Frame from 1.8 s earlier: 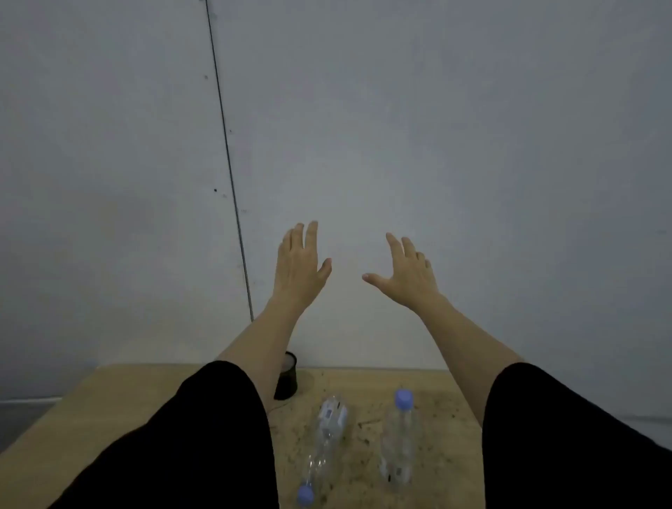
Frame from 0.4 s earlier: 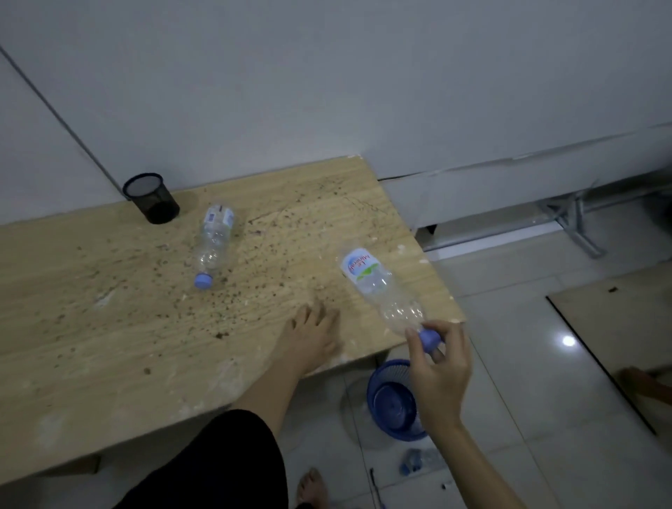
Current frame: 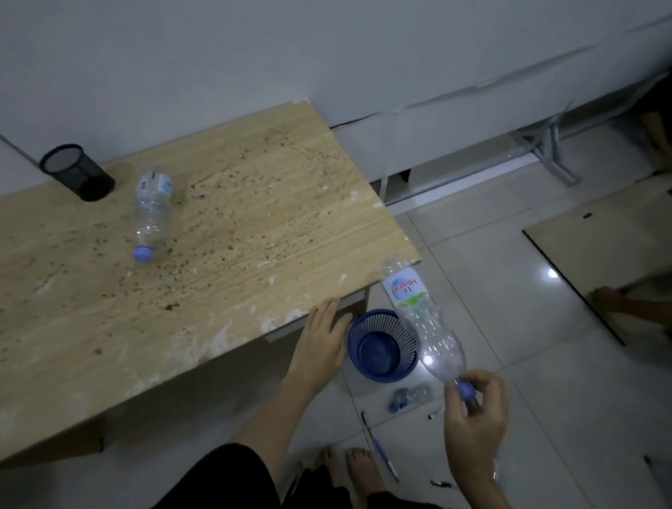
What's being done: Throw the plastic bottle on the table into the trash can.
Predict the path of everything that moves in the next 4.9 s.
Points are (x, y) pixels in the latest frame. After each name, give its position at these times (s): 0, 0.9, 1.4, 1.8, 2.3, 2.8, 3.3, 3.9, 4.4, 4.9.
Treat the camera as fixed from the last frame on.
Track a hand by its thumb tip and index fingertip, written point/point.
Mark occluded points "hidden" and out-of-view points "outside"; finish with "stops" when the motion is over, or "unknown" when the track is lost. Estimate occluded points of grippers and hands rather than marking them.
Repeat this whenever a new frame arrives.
clear plastic bottle with blue cap: (425, 325) (387, 353) (381, 352) (376, 351) hidden hidden hidden hidden hidden (391, 351)
clear plastic bottle with blue cap: (151, 214) (151, 214) (151, 214) (151, 214) (151, 214) (151, 214) (151, 214) (174, 217) (296, 306) (399, 361)
left hand: (339, 337)/(344, 314) (355, 355)/(353, 347) (349, 352)/(346, 343) (332, 355)/(330, 348) (266, 336)/(268, 338) (174, 296)/(127, 275) (188, 294)/(128, 263) (212, 302)/(179, 279) (277, 365)/(263, 338) (341, 380)/(334, 363)
right hand: (448, 385)/(460, 382) (397, 362)/(399, 357) (395, 364)/(395, 349) (390, 357)/(392, 351) (311, 323)/(317, 321) (185, 262)/(185, 236) (120, 253)/(117, 232) (213, 257)/(187, 239) (355, 345)/(349, 319) (423, 397)/(420, 379)

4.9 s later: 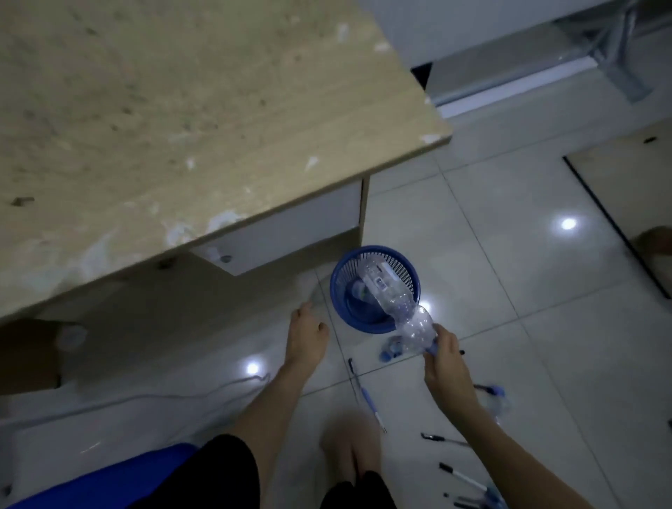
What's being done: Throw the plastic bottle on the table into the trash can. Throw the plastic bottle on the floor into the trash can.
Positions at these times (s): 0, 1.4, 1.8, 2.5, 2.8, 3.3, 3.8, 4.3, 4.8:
clear plastic bottle with blue cap: (399, 304) (384, 315) (384, 315) (384, 315) (384, 315) (384, 315) hidden hidden hidden
crushed clear bottle with dark blue label: (395, 347) (395, 347) (395, 347) (421, 350) (411, 364) (367, 305) (362, 300) (361, 309) (362, 308)
crumpled bottle with green and white label: (497, 404) (497, 404) (497, 404) (491, 408) (465, 405) (410, 359) (386, 311) (381, 299) (367, 297)
left hand: (318, 325)/(310, 303) (390, 375)/(391, 372) (412, 370)/(413, 353) (405, 366)/(406, 352) (409, 389)/(399, 370) (368, 325)/(350, 311) (359, 311)/(353, 293) (367, 319)/(348, 302) (355, 319)/(338, 302)
right hand: (428, 352)/(426, 329) (439, 404)/(439, 382) (474, 422)/(485, 404) (484, 442)/(484, 425) (448, 439)/(456, 415) (394, 392)/(404, 361) (379, 341)/(389, 310) (379, 317)/(392, 296) (370, 318)/(374, 293)

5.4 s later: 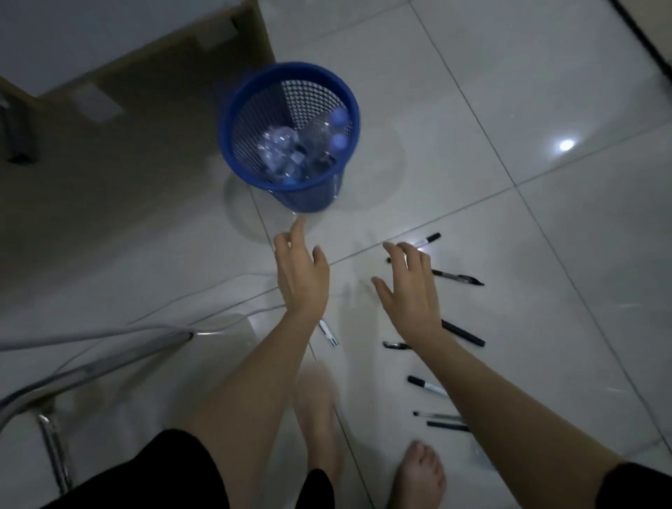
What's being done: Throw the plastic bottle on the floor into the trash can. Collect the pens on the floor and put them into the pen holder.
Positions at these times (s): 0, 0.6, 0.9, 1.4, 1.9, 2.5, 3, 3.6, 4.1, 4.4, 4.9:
crushed bluish plastic bottle: hidden (490, 397) (494, 395) (454, 364) (346, 214) (287, 150) (296, 154) stops
bunch of white markers and clear pens: (288, 271) (288, 271) (288, 271) (288, 271) (288, 271) (288, 271) (288, 271) (287, 271) (304, 276) (372, 320) (417, 341)
bunch of blue and black pens: (329, 333) (329, 333) (329, 333) (329, 333) (329, 333) (329, 333) (329, 333) (312, 311) (338, 324) (402, 363) (454, 413)
left hand: (314, 247)/(302, 216) (385, 380)/(372, 334) (388, 390)/(368, 337) (372, 332)/(358, 302) (272, 190)/(252, 156) (280, 185)/(280, 178) (269, 195)/(263, 180) (290, 282)/(286, 277) (306, 287)/(298, 278) (371, 325)/(369, 323) (411, 346)/(410, 337)
right hand: (378, 279)/(387, 246) (481, 407)/(502, 382) (481, 410)/(493, 381) (438, 369)/(457, 347) (330, 229)/(360, 198) (298, 152)/(305, 155) (328, 187)/(329, 182) (321, 321)/(329, 310) (348, 329)/(347, 321) (410, 371)/(407, 365) (452, 424)/(452, 412)

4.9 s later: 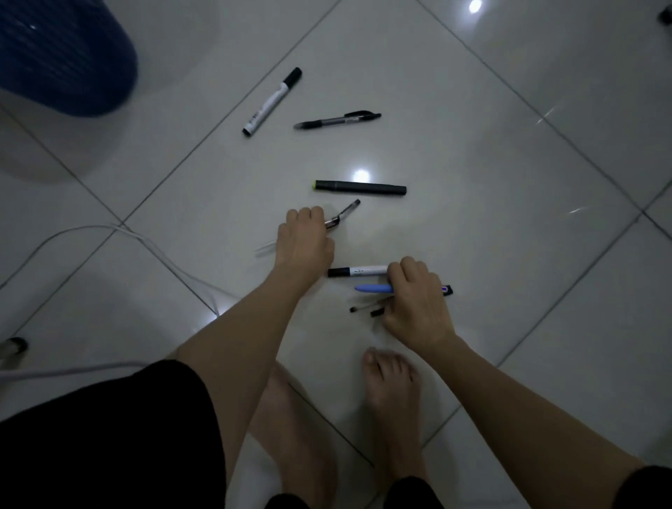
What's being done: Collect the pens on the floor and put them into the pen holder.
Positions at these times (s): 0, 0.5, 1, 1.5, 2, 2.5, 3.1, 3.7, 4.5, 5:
bunch of white markers and clear pens: (328, 225) (369, 271) (357, 228) (273, 120) (279, 111) (257, 162) (202, 228) outside hidden hidden
bunch of blue and black pens: (399, 290) (411, 310) (411, 284) (354, 146) (338, 135) (337, 169) (288, 237) outside hidden hidden
left hand: (319, 233)/(316, 223) (362, 286)/(357, 265) (342, 238)/(336, 240) (258, 138)/(257, 119) (268, 129)/(258, 117) (259, 178)/(255, 192) (218, 243)/(214, 250) outside unknown
right hand: (400, 304)/(395, 289) (414, 321)/(411, 307) (413, 280)/(406, 271) (372, 150)/(354, 142) (353, 134)/(346, 130) (357, 174)/(350, 165) (269, 236)/(280, 238) outside unknown

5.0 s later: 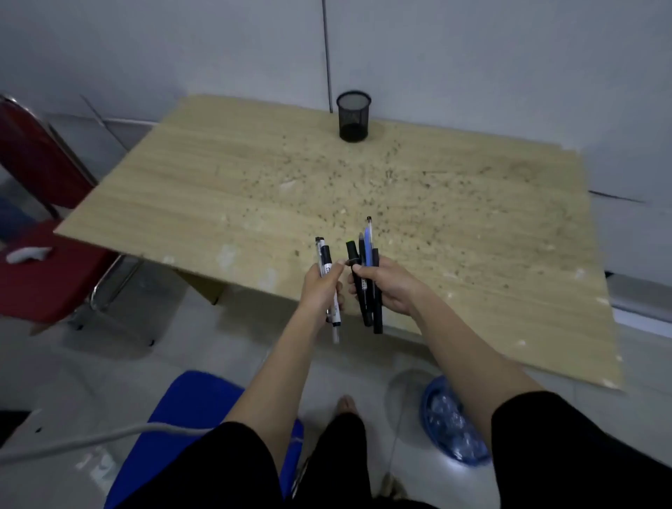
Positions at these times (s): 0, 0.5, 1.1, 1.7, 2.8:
bunch of white markers and clear pens: (329, 283) (325, 190) (332, 108) (336, 59) (347, 97)
bunch of blue and black pens: (368, 278) (362, 186) (361, 107) (363, 57) (361, 96)
left hand: (342, 261)/(342, 271) (333, 170)/(334, 184) (332, 87)/(338, 101) (339, 55)/(339, 62) (356, 103)/(336, 91)
right hand: (354, 269)/(346, 268) (351, 174)/(346, 176) (353, 98)/(348, 100) (357, 60)/(359, 60) (352, 111)/(368, 98)

